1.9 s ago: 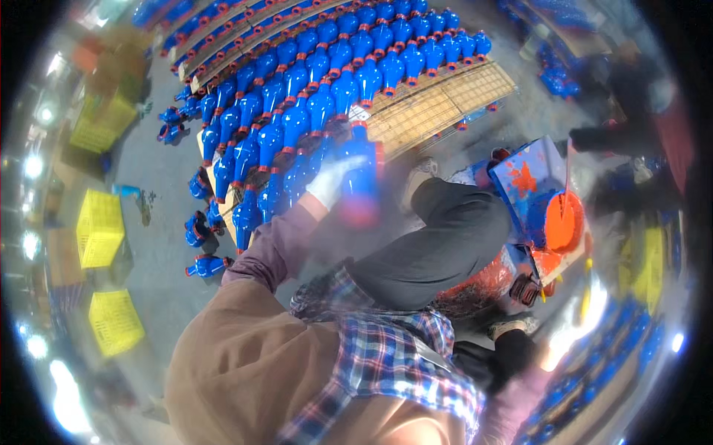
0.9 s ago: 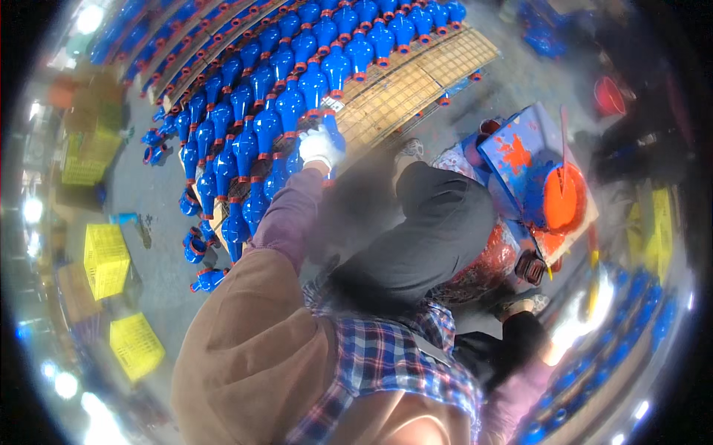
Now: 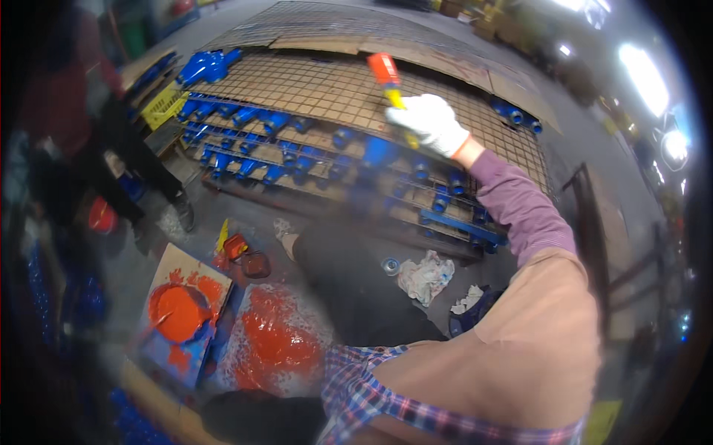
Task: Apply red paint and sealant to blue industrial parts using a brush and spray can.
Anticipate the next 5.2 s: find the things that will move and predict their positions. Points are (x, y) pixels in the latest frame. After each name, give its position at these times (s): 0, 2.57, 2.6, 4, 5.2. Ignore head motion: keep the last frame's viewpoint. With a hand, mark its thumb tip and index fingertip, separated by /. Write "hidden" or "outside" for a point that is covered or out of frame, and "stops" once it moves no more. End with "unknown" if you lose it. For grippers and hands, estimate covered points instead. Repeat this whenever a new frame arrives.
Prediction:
yellow-handled paintbrush: (393, 96) (196, 296) (197, 296) (266, 405) (294, 401)
silver spray can: (390, 267) (390, 267) (390, 267) (390, 267) (308, 367)
blue valve body: (508, 112) (216, 365) (215, 367) (225, 404) (254, 369)
left hand: (240, 422)/(233, 424) (172, 421)/(187, 379) (172, 423)/(188, 381) (212, 422)/(224, 395) (215, 408)/(231, 374)
right hand: (390, 117)/(399, 124) (191, 259)/(186, 281) (193, 260)/(189, 281) (379, 249)/(373, 239) (292, 365)/(253, 278)

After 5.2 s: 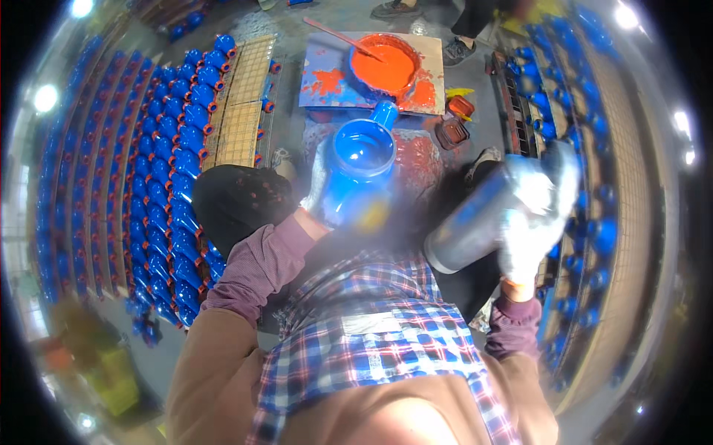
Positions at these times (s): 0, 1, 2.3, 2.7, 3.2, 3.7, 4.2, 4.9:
yellow-handled paintbrush: (373, 214) hidden (390, 176) (414, 165) (446, 82) (429, 84) (430, 118) (442, 125)
silver spray can: (481, 220) (389, 227) (509, 246) hidden hidden hidden hidden hidden
blue valve body: (361, 162) (349, 159) (350, 132) (353, 138) (319, 113) (322, 134) (367, 168) (373, 166)
left hand: (323, 133)/(379, 140) (323, 135)/(364, 142) (330, 119)/(383, 123) (318, 123)/(381, 121) (271, 95)/(305, 94) (297, 127)/(310, 115) (358, 201)/(380, 189) (367, 184)/(373, 134)
right hand: (504, 206)/(562, 153) (373, 214)/(375, 155) (499, 227)/(513, 212) (419, 181)/(417, 171) (443, 80)/(445, 78) (422, 82)/(432, 80) (441, 102)/(432, 116) (436, 129)/(437, 112)

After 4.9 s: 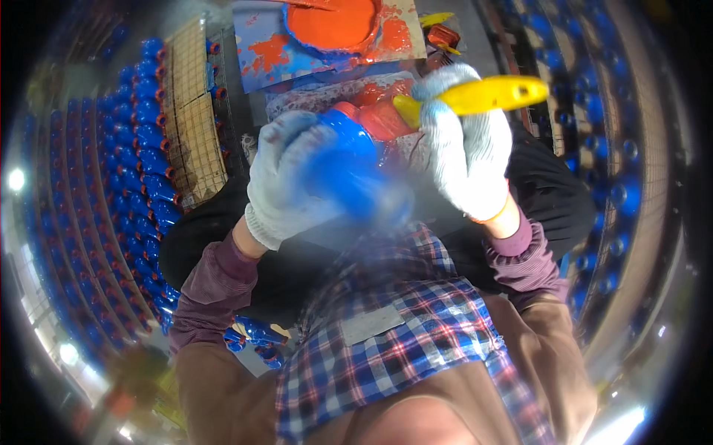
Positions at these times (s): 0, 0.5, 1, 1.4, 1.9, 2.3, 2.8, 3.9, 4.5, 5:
yellow-handled paintbrush: (429, 108) (416, 147) (461, 41) (416, 60) (438, 96) (449, 88) (470, 86) (416, 77) (451, 118) (448, 102)
blue valve body: (345, 165) (328, 127) (334, 124) (357, 145) (345, 173) (338, 173) (341, 142) (363, 167) (345, 187) (330, 177)
left hand: (345, 181)/(332, 130) (275, 94)/(314, 84) (346, 132)/(331, 98) (349, 169)/(349, 116) (345, 167)/(348, 147) (324, 164)/(364, 154) (280, 142)/(339, 118) (354, 191)/(369, 136) (316, 165)/(346, 150) (317, 157)/(383, 144)
right hand: (421, 115)/(418, 90) (416, 179)/(414, 160) (476, 30)/(465, 34) (410, 40)/(417, 43) (442, 97)/(436, 80) (461, 104)/(461, 86) (479, 101)/(483, 80) (407, 69)/(413, 69) (452, 123)/(450, 107) (457, 114)/(455, 89)

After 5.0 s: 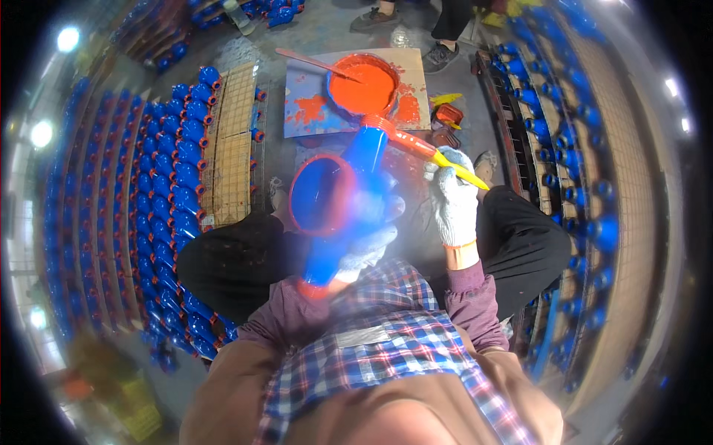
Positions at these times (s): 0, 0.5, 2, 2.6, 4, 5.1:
yellow-handled paintbrush: (439, 159) (467, 172) (428, 186) (458, 171) (384, 98) (380, 94)
blue valve body: (343, 202) (351, 216) (350, 231) (362, 216) (204, 141) (223, 172)
left hand: (336, 185)/(386, 183) (315, 250)/(342, 173) (336, 198)/(356, 198) (339, 198)/(363, 181) (165, 153)/(222, 105) (179, 180)/(215, 144)
right hand: (445, 168)/(445, 150) (472, 185)/(472, 170) (433, 197)/(438, 183) (461, 183)/(469, 167) (383, 97)/(361, 79) (382, 101)/(367, 84)

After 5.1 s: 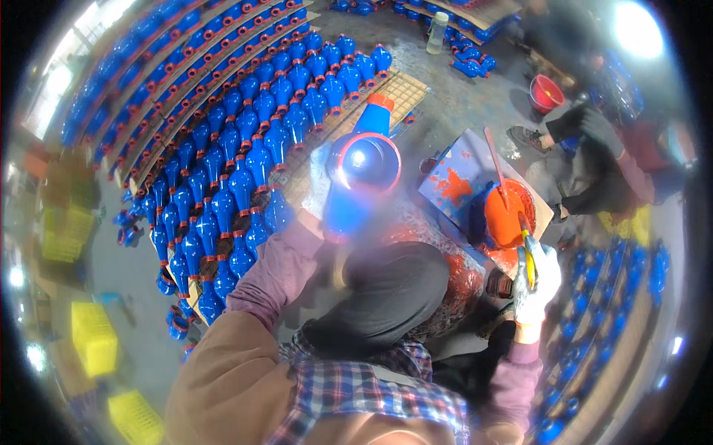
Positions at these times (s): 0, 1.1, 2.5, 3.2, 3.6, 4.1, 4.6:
yellow-handled paintbrush: (527, 250) (458, 174) (546, 216) (603, 310) (569, 443) outside hidden
blue valve body: (360, 176) (387, 175) (300, 193) (303, 190) (309, 186) (318, 180) (327, 173)
left hand: (316, 142)/(372, 144) (346, 144)/(401, 152) (312, 200)/(289, 184) (317, 190)/(306, 169) (359, 194)/(334, 166) (350, 170)/(340, 149) (356, 184)/(339, 157)
right hand: (522, 254)/(529, 237) (462, 199)/(468, 178) (551, 233)/(559, 222) (582, 317)/(574, 316) (560, 443)/outside outside outside

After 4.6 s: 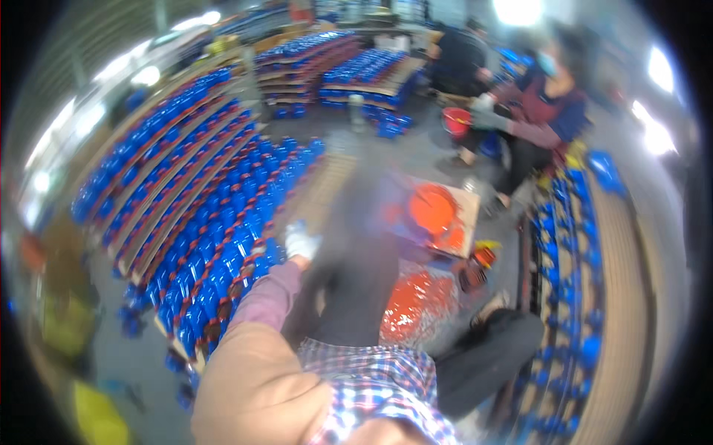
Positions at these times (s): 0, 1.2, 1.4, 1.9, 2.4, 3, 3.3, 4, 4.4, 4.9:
yellow-handled paintbrush: hidden (593, 384) (594, 378) (626, 328) (594, 256) (472, 243) (456, 263) (400, 289) (391, 282) (392, 287)
blue valve body: (294, 234) (301, 236) (294, 240) (297, 197) (294, 215) (290, 240) (290, 240) hidden hidden hidden
blue valve body: hidden (614, 399) (615, 401) (604, 356) (488, 269) (381, 228) (369, 230) (392, 249) (392, 249) (401, 252)
left hand: (318, 237)/(301, 222) (316, 236)/(309, 228) (309, 239)/(302, 231) (307, 198)/(304, 190) (441, 237)/(452, 226) (380, 235)/(398, 234) (355, 225)/(389, 237) (382, 236)/(412, 249) (379, 239)/(400, 246) (390, 244)/(404, 253)
right hand: (595, 413)/(606, 407) (580, 404)/(587, 408) (584, 395)/(589, 401) (607, 347)/(607, 349) (559, 249)/(580, 240) (486, 235)/(470, 235) (469, 263)/(459, 259) (458, 304)/(458, 288) (487, 396)/(498, 394) (469, 391)/(487, 405)

